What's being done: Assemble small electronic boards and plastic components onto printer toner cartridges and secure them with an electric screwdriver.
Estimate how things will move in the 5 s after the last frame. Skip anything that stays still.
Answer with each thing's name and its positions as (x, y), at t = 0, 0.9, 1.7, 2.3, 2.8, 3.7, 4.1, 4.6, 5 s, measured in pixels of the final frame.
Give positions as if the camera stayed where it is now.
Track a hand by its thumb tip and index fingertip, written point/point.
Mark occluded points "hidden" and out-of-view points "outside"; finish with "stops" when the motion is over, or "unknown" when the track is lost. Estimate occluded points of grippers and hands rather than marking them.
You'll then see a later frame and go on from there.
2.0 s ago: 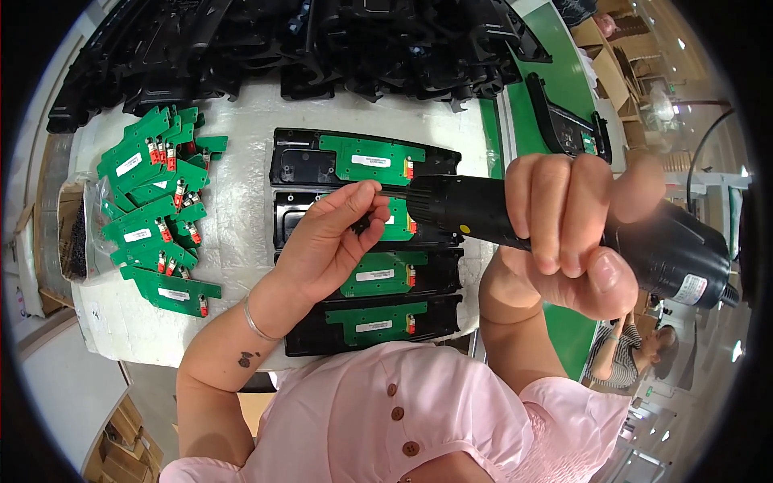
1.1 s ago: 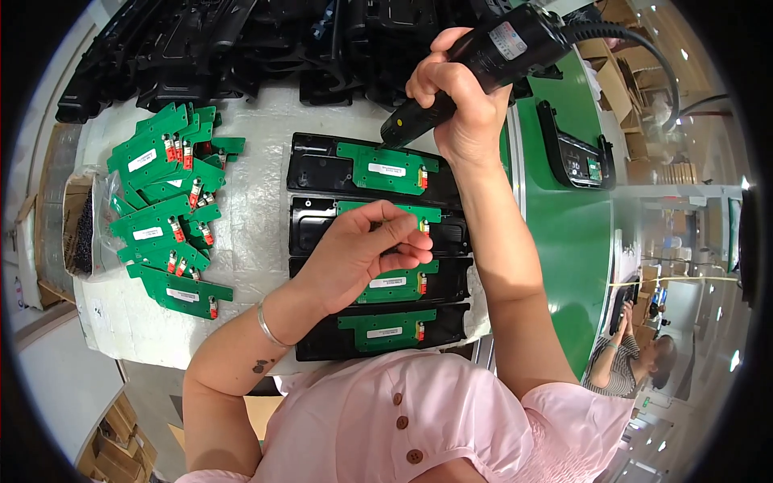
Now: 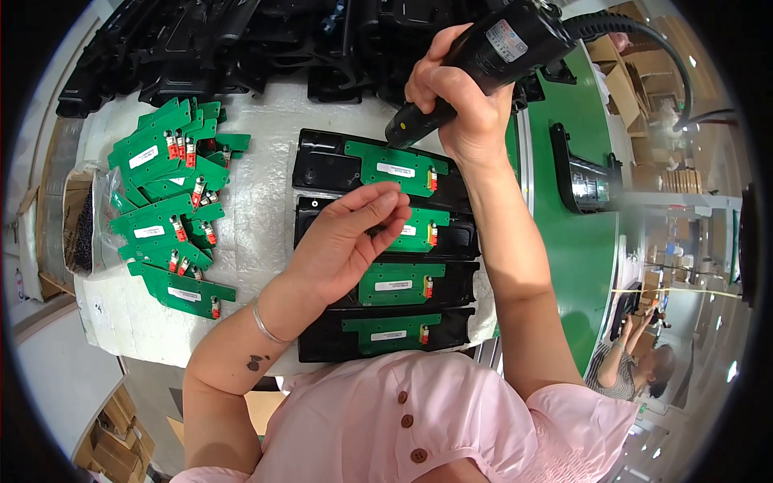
black electric screwdriver: (476, 68) (563, 240) (442, 68) (408, 61) (544, 231) (489, 104) (473, 94) (552, 233) (503, 166)
handful of small black screws: (376, 228) (365, 226) hidden hidden (371, 227) (383, 242) (388, 249) (374, 232) (394, 249)
left hand: (382, 193)/(393, 185) (361, 178)/(390, 188) (410, 210)/(426, 219) (404, 210)/(421, 210) (369, 181)/(379, 190) (418, 221)/(427, 221) (405, 216)/(418, 213) (374, 188)/(386, 194) (391, 194)/(427, 219)
right hand: (435, 74)/(438, 51) (602, 275)/(651, 210) (414, 55)/(411, 26) (352, 53)/(367, 33) (616, 289)/(668, 208) (468, 92)/(470, 63) (440, 89)/(444, 73) (600, 273)/(640, 224) (495, 156)/(512, 103)

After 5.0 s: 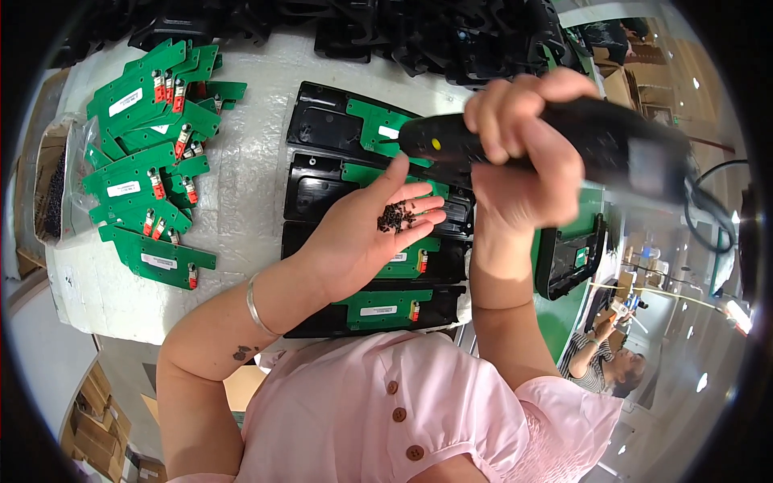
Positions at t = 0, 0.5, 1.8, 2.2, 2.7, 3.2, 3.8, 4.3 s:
black electric screwdriver: (543, 139) (510, 107) (556, 150) (537, 129) (554, 185) (506, 177) (611, 252) (624, 300)
handful of small black screws: (395, 217) hidden (405, 238) (412, 257) (421, 279) (429, 300) (389, 226) (411, 228)
left hand: (399, 158)/(430, 190) (430, 200)/(445, 204) (423, 188)/(450, 209) (437, 212)/(445, 218) (465, 281)/(468, 281) (466, 282)/(477, 294) (399, 173)/(437, 179) (434, 185)/(442, 188)
right hand: (537, 128)/(560, 80) (473, 98)/(484, 64) (536, 126)/(558, 97) (499, 112)/(517, 87) (539, 169)/(561, 123) (470, 166)/(473, 112) (654, 268)/(692, 221) (648, 336)/(687, 302)

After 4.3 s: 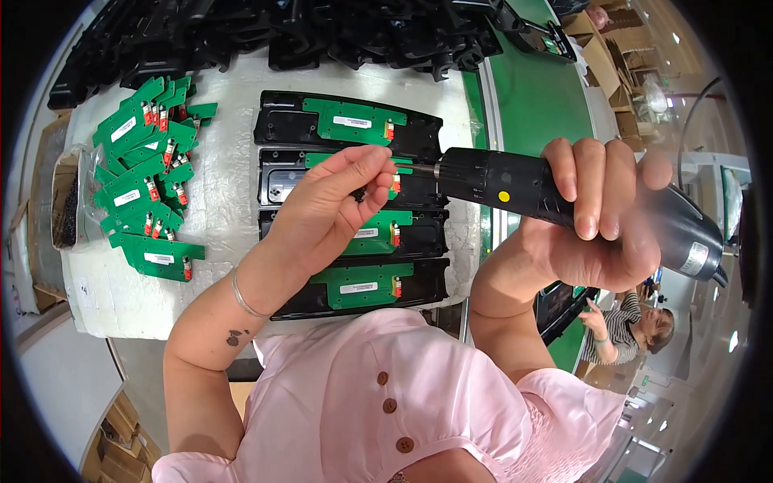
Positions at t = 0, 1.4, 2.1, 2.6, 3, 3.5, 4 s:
black electric screwdriver: (580, 203) (486, 86) (548, 177) (538, 177) (516, 91) (501, 70) (492, 62)
handful of small black screws: (359, 193) hidden (358, 199) (357, 201) (367, 211) hidden hidden
left hand: (370, 149)/(383, 153) (393, 186)/(408, 193) (364, 162)/(380, 164) (363, 165)/(373, 176) (367, 167)/(402, 186) (392, 195)/(408, 198) (385, 191)/(397, 185)
right hand: (631, 242)/(665, 181) (458, 72)/(467, 54) (598, 208)/(615, 178) (593, 221)/(613, 179) (502, 73)/(518, 48) (485, 55)/(488, 39) (469, 52)/(473, 39)

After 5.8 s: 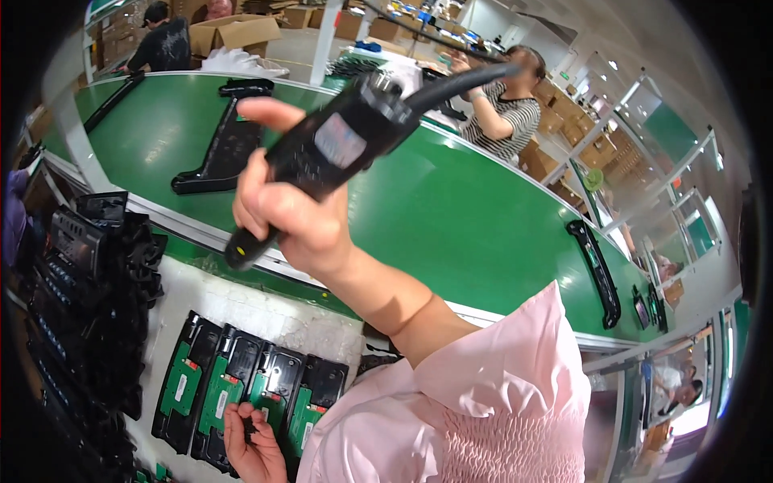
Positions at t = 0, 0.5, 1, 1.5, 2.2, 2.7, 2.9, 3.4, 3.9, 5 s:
black electric screwdriver: (314, 157) (205, 332) (177, 368) (174, 367) (213, 423) (170, 360) (169, 357) (158, 359) (202, 409) (202, 369)
handful of small black screws: hidden hidden hidden hidden (249, 431) (267, 413) (267, 419) hidden hidden (278, 416)
left hand: (232, 419)/(239, 407) (266, 428)/(268, 417) (278, 414)/(284, 403) (259, 410)/(263, 398) (222, 418)/(225, 404) (235, 405)/(251, 379) (245, 405)/(253, 387) (232, 407)/(235, 392) (220, 417)/(222, 402) (254, 405)/(269, 387)
right hand: (254, 209)/(245, 118) (193, 390)/(168, 360) (175, 377)/(144, 358) (174, 378)/(155, 368) (225, 448)/(184, 422) (162, 364)/(139, 350) (162, 363)/(140, 350) (158, 372)/(143, 363) (215, 429)/(179, 401) (201, 374)/(171, 355)

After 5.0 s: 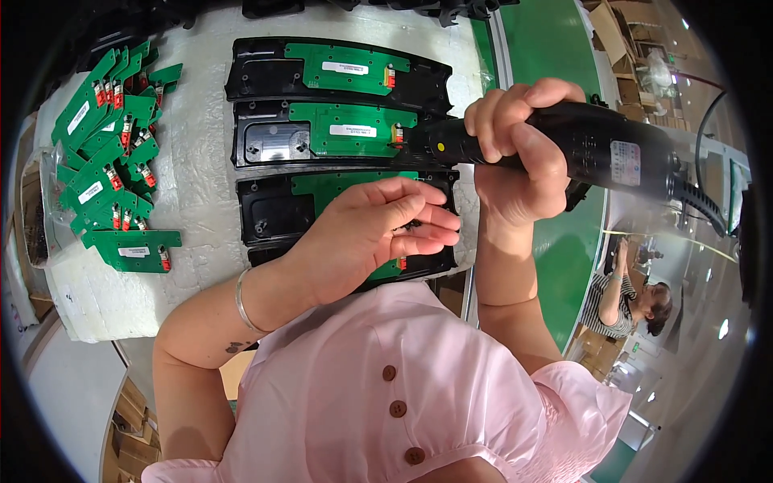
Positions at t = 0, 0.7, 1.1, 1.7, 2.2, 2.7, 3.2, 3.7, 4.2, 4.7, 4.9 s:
black electric screwdriver: (541, 140) (531, 136) (600, 245) (567, 115) (556, 93) (551, 79) (606, 229) (531, 223) (524, 113) (518, 123) (520, 115)
handful of small black screws: (411, 225) (390, 211) (377, 203) (396, 208) hidden hidden hidden hidden (318, 204) hidden hidden
left hand: (424, 190)/(446, 201) (417, 188)/(428, 189) (387, 159)/(404, 168) (406, 171)/(431, 177) (411, 182)/(424, 184) (325, 149)/(349, 138) (397, 86)/(418, 76) (331, 160)/(352, 132) (316, 168)/(346, 166) (311, 170)/(325, 158) (303, 170)/(319, 159)
right hand: (518, 131)/(543, 88) (483, 129)/(506, 93) (641, 310)/(681, 269) (552, 97)/(568, 67) (514, 77)/(523, 58) (509, 82)/(533, 64) (600, 244)/(626, 209) (561, 139)/(547, 116) (476, 99)/(490, 47) (427, 119)/(452, 64) (401, 125)/(429, 78)

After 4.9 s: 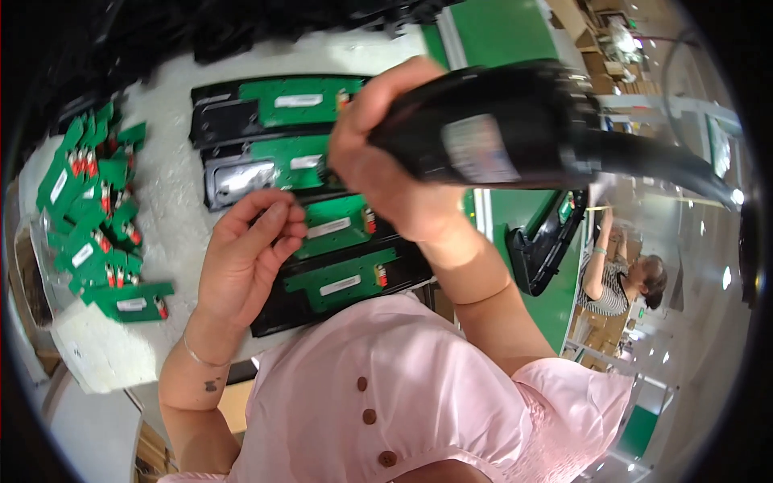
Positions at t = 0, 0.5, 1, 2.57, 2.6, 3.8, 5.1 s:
black electric screwdriver: (453, 130) (505, 214) (497, 268) (437, 151) (410, 144) (404, 287) (388, 90)
handful of small black screws: hidden hidden hidden (220, 206) (209, 209) (241, 240) hidden
left hand: (270, 213)/(283, 199) (235, 178)/(256, 162) (270, 182)/(298, 166) (202, 188)/(219, 166) (197, 185)/(215, 165) (234, 202)/(253, 189) (275, 226)/(289, 212)
right hand: (343, 164)/(359, 116) (449, 253)/(472, 207) (466, 316)/(493, 264) (377, 143)/(371, 57) (366, 144)/(355, 57) (484, 379)/(576, 350) (333, 91)/(343, 56)

